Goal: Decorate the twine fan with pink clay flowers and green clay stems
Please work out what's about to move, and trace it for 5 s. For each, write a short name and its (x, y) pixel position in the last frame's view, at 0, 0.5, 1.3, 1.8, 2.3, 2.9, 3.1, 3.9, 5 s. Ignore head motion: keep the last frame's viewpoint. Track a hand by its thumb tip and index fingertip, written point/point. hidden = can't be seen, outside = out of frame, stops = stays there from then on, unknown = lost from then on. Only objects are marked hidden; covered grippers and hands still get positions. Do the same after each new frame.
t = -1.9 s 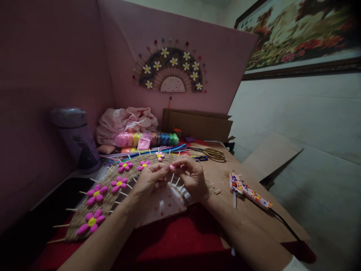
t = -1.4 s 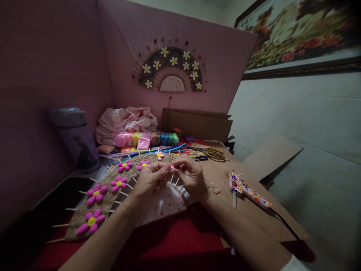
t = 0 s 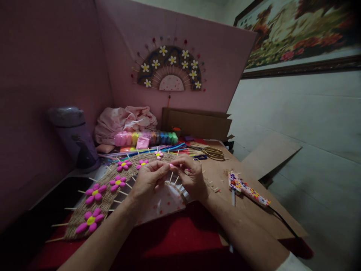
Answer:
small pink clay ball: (171, 166) (171, 166) (172, 164) (171, 164) (172, 164) (171, 166) (171, 164) (170, 166) (167, 140)
left hand: (171, 163)/(169, 171) (170, 162)/(170, 170) (168, 163)/(169, 162) (168, 165)/(170, 162) (168, 163)/(166, 160) (170, 164)/(169, 170) (168, 163)/(166, 169) (171, 166)/(168, 167) (151, 153)/(153, 153)
right hand: (172, 167)/(171, 167) (172, 166)/(172, 166) (174, 165)/(173, 166) (173, 166)/(172, 166) (173, 165)/(173, 166) (171, 168)/(171, 167) (174, 166)/(171, 164) (172, 167)/(171, 167) (163, 139)/(168, 150)

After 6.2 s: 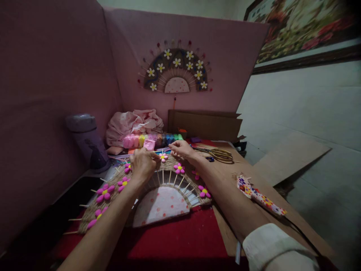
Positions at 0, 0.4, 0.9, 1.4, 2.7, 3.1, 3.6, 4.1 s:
twine fan with pink flowers: (159, 166) (158, 166) (159, 167) (161, 166) (152, 170) (152, 170) (149, 177) (155, 172)
left hand: (157, 157)/(159, 157) (153, 159)/(157, 157) (158, 163)/(161, 161) (160, 165)/(163, 159) (147, 173)/(150, 167) (167, 214)/(170, 200) (145, 218)/(155, 200) (147, 206)/(161, 195)
right hand: (165, 144)/(170, 150) (170, 146)/(170, 150) (174, 151)/(168, 148) (174, 151)/(168, 148) (171, 155)/(167, 157) (163, 223)/(157, 220) (199, 203)/(196, 196) (200, 205)/(197, 201)

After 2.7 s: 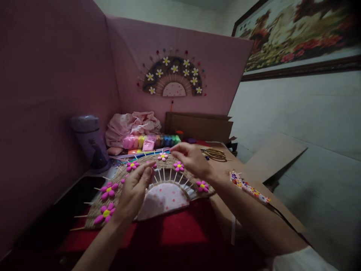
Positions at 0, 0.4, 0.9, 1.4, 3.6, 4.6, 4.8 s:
twine fan with pink flowers: (157, 166) (157, 166) (152, 174) (157, 169) (168, 159) stops
plastic bag of pink clay: (149, 144) (149, 144) (149, 144) (149, 144) hidden (170, 176) (170, 175)
left hand: (154, 167)/(155, 164) (174, 200)/(173, 191) (150, 211)/(158, 195) (151, 200)/(163, 190) unknown
right hand: (173, 153)/(169, 154) (170, 209)/(165, 206) (199, 194)/(196, 188) (200, 196)/(196, 193) (203, 152)/(200, 151) (180, 176)/(177, 182) (180, 177)/(179, 185)

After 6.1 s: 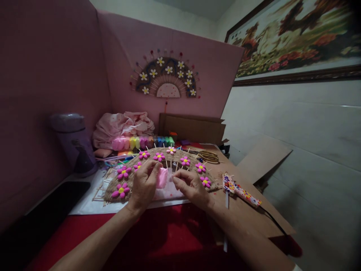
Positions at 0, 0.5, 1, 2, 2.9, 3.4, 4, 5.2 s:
plastic bag of pink clay: (163, 178) (163, 178) (165, 180) (170, 175) (174, 178) (174, 183) (173, 180) (169, 180)
left hand: (160, 164)/(161, 169) (160, 164)/(161, 170) (162, 167)/(164, 169) (169, 176)/(164, 188) (173, 178)/(171, 190) (172, 177)/(168, 191) (171, 177)/(167, 191) (174, 177)/(172, 173)
right hand: (173, 180)/(173, 184) (173, 180)/(172, 183) (174, 180)/(177, 186) (179, 174)/(180, 178) (178, 182)/(174, 177) (175, 186)/(172, 178) (174, 186)/(172, 183) (179, 177)/(184, 171)

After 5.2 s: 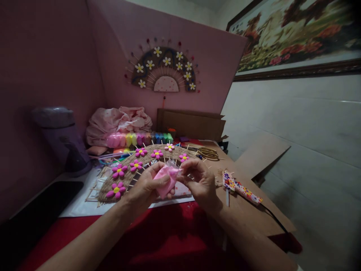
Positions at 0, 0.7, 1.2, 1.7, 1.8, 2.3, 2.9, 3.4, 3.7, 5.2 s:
plastic bag of pink clay: (166, 180) (166, 178) (168, 173) (167, 173) (167, 173) (165, 177) (166, 177) (163, 180) (165, 186) (162, 182)
left hand: (173, 177)/(170, 172) (176, 178)/(175, 175) (177, 177)/(175, 173) (173, 180)/(173, 171) (174, 179)/(173, 171) (178, 180)/(175, 173) (179, 184)/(177, 175) (180, 182)/(175, 178) (168, 168)/(174, 175) (161, 161)/(170, 173)
right hand: (177, 177)/(183, 170) (176, 175)/(178, 171) (179, 173)/(183, 169) (181, 174)/(177, 170) (180, 176)/(175, 170) (178, 183)/(170, 177) (178, 184)/(172, 174) (171, 196)/(165, 182) (170, 189)/(165, 181) (179, 174)/(175, 172)

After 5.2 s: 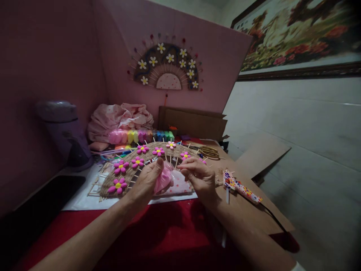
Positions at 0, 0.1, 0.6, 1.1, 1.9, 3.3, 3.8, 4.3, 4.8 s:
plastic bag of pink clay: (164, 178) (165, 178) (165, 179) (166, 179) (169, 181) stops
left hand: (163, 158)/(172, 170) (163, 158)/(172, 170) (165, 160)/(169, 173) (168, 162)/(170, 174) (172, 167)/(171, 175) (174, 166)/(176, 173) (173, 164)/(177, 171) (169, 161)/(174, 168) (170, 162)/(175, 176)
right hand: (181, 171)/(177, 169) (181, 172)/(177, 170) (174, 181)/(172, 176) (173, 183)/(171, 176) (174, 179)/(176, 177) (175, 172)/(180, 179) (175, 172)/(177, 176) (181, 165)/(179, 166) (176, 172)/(179, 174)

